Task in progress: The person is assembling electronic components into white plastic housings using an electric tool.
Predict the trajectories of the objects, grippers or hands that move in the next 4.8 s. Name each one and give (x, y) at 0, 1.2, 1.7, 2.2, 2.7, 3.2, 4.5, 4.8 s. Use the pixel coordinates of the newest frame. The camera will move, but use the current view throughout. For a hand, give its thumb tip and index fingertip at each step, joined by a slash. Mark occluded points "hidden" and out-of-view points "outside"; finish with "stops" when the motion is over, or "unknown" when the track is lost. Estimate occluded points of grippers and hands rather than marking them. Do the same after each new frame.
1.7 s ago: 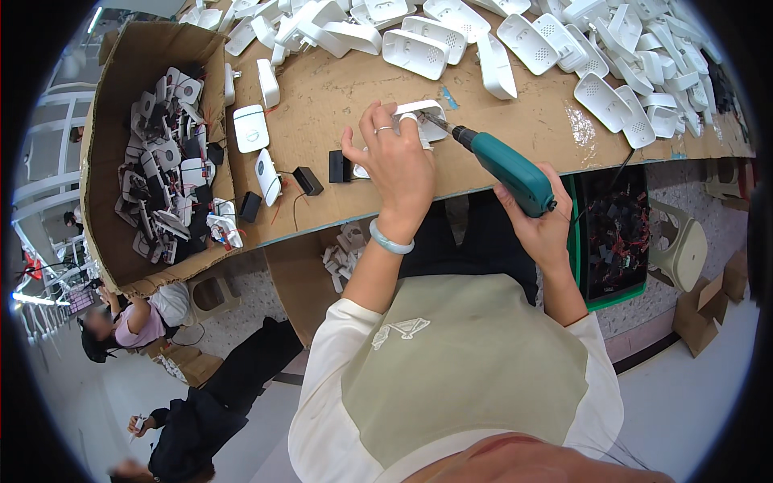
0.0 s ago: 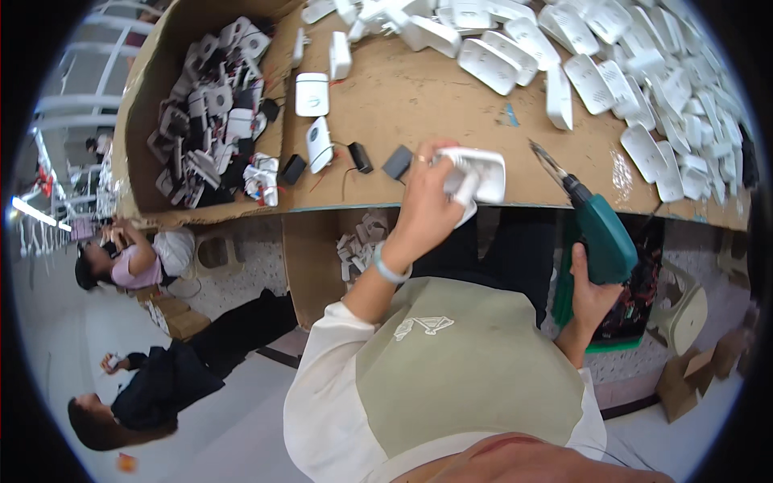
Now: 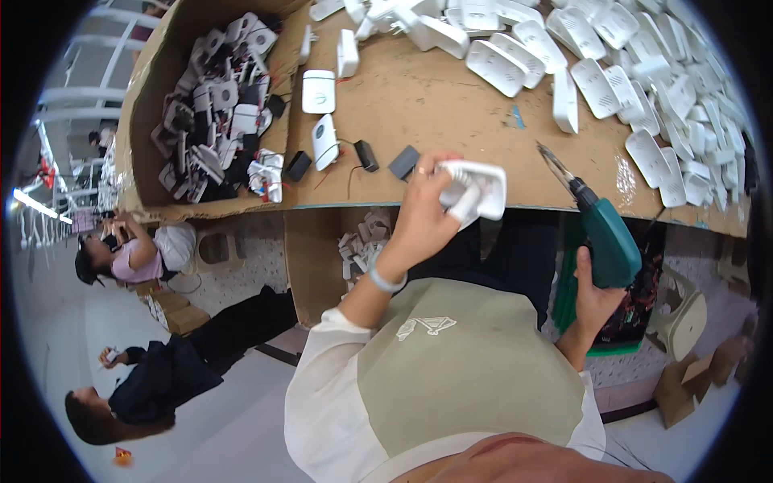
green electric soldering gun: (608, 238) (633, 235) (622, 235) (627, 241) (608, 216) (604, 226) (590, 235) (554, 235)
white plastic housing: hidden hidden (380, 85) (456, 143) (454, 153) stops
white cover with wired black module: (325, 141) (325, 141) (325, 141) (325, 141) (321, 139) (367, 148) (367, 146) (386, 176)
white plastic housing: hidden (437, 38) (463, 97) stops
left hand: (473, 195)/(465, 177) (414, 35)/outside (413, 119)/(434, 105) (481, 180)/(486, 164) (334, 171)/(330, 152) (353, 169)/(352, 167) (374, 191)/(388, 183) (423, 186)/(422, 171)
right hand: (582, 248)/(594, 239) (602, 238)/(617, 234) (592, 238)/(605, 227) (596, 246)/(610, 233) (578, 225)/(592, 213) (572, 234)/(590, 218) (561, 244)/(580, 233) (529, 244)/(547, 238)

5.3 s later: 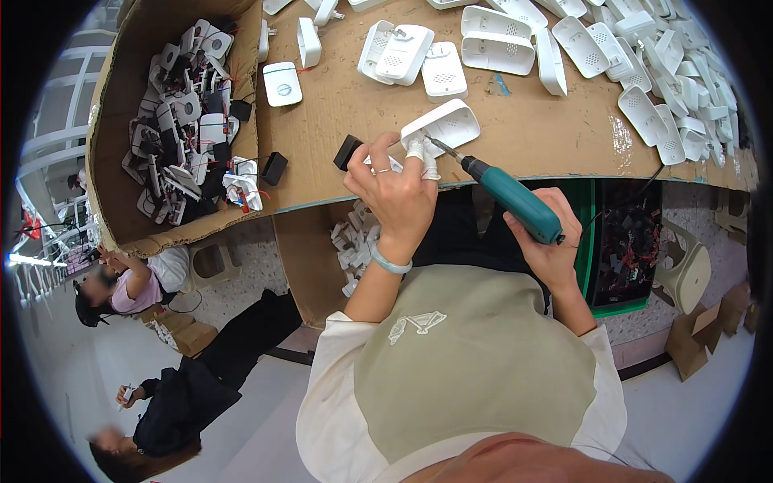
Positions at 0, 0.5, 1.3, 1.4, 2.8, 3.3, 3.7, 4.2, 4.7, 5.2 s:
green electric soldering gun: (519, 203) (515, 198) (521, 200) (525, 200) (539, 196) (520, 183) (517, 181) (512, 181) (556, 196) (590, 203)
white plastic housing: (441, 129) (441, 128) (441, 128) (441, 128) (441, 125) (442, 123) (444, 123) (442, 123) (444, 122) (424, 170)
white cover with wired black module: (384, 165) (384, 163) (383, 162) (383, 163) (395, 162) hidden hidden hidden hidden (353, 194)
left hand: (420, 167)/(416, 158) (421, 166)/(416, 162) (422, 161)/(416, 162) (422, 162)/(416, 162) (411, 151)/(407, 133) (414, 149)/(411, 144) (415, 147)/(411, 139) (414, 146)/(411, 139) (417, 145)/(412, 140) (406, 177)/(397, 175)
right hand: (509, 215)/(522, 199) (506, 211)/(517, 195) (509, 213)/(523, 197) (511, 213)/(525, 198) (521, 210)/(535, 200) (507, 198)/(522, 184) (505, 195)/(520, 181) (506, 196)/(520, 181) (531, 210)/(547, 197) (558, 220)/(577, 205)

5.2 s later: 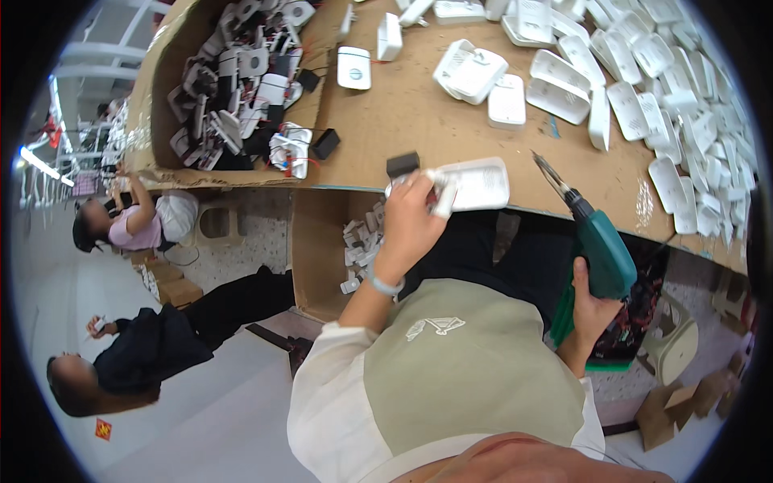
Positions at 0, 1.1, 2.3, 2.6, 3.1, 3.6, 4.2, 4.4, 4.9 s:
green electric soldering gun: (605, 251) (608, 235) (621, 252) (621, 249) (620, 237) (624, 212) (616, 214) (606, 197) (609, 206)
white plastic housing: (453, 66) (453, 66) (469, 163) stops
white plastic housing: (479, 74) (479, 74) (479, 74) (428, 60) (408, 73) (213, 232) (204, 159) hidden hidden
left hand: (448, 187)/(440, 183) (396, 78)/(373, 60) (453, 161)/(471, 119) (427, 75)/(416, 50) (391, 96)/(404, 66) (212, 246)/(215, 228) (199, 156)/(206, 164) (153, 157)/(160, 144) (293, 237)/(280, 227)
right hand: (574, 260)/(593, 251) (577, 244)/(593, 236) (587, 255)/(600, 250) (591, 253)/(607, 247) (590, 240)/(602, 236) (596, 222)/(601, 214) (590, 221)/(597, 216) (578, 209)/(585, 202) (578, 214)/(586, 212)

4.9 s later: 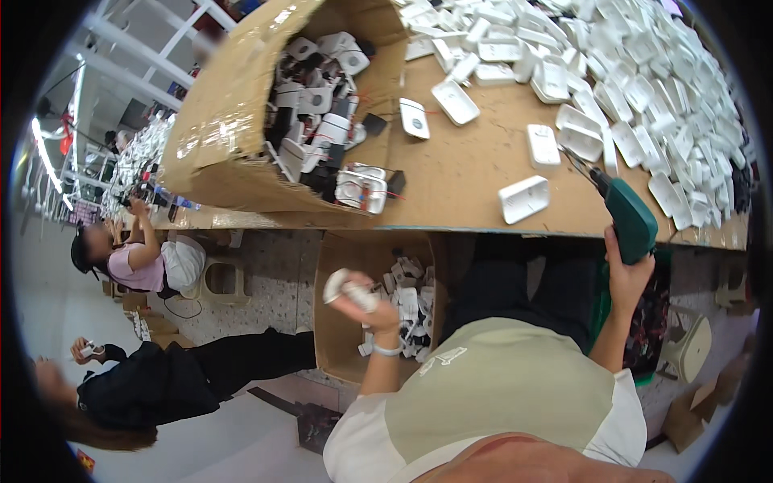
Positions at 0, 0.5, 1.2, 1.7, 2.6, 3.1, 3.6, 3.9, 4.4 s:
green electric soldering gun: (629, 217) (630, 242) (633, 234) (633, 236) (607, 259) (610, 264) (593, 283) (593, 277) (587, 272)
white plastic housing: (455, 103) (469, 116) (544, 167) stops
white cover with wired black module: (414, 118) (414, 118) (414, 116) (410, 119) (471, 216) (485, 196) (479, 234) (490, 238) (487, 239)
left hand: (353, 281)/(339, 270) (449, 129)/(446, 114) (430, 113)/(426, 100) (425, 116)/(421, 111) (505, 215)/(499, 209) (504, 208)/(498, 201) (515, 232)/(525, 217) (533, 219)/(532, 213) (528, 225)/(526, 215)
right hand: (609, 230)/(613, 228) (613, 251)/(620, 248) (614, 244)/(620, 240) (614, 245)/(619, 241) (590, 269)/(601, 260) (591, 274)/(602, 267) (583, 290)/(596, 283) (584, 284)/(597, 276) (578, 281)/(592, 271)

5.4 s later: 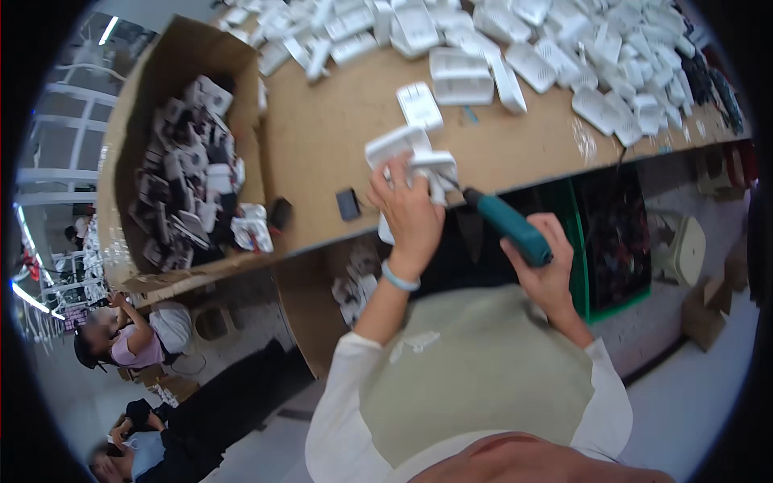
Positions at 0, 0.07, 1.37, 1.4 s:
green electric soldering gun: (513, 227) (521, 227) (559, 236) (558, 240)
white cover with wired black module: (386, 227) (386, 223) (409, 197) (407, 205)
left hand: (429, 197)/(424, 186) (429, 194)/(424, 183) (421, 184)/(410, 174) (420, 188)/(410, 176)
right hand: (508, 241)/(523, 228) (511, 244)/(527, 231) (527, 250)/(547, 239) (530, 249)/(549, 239)

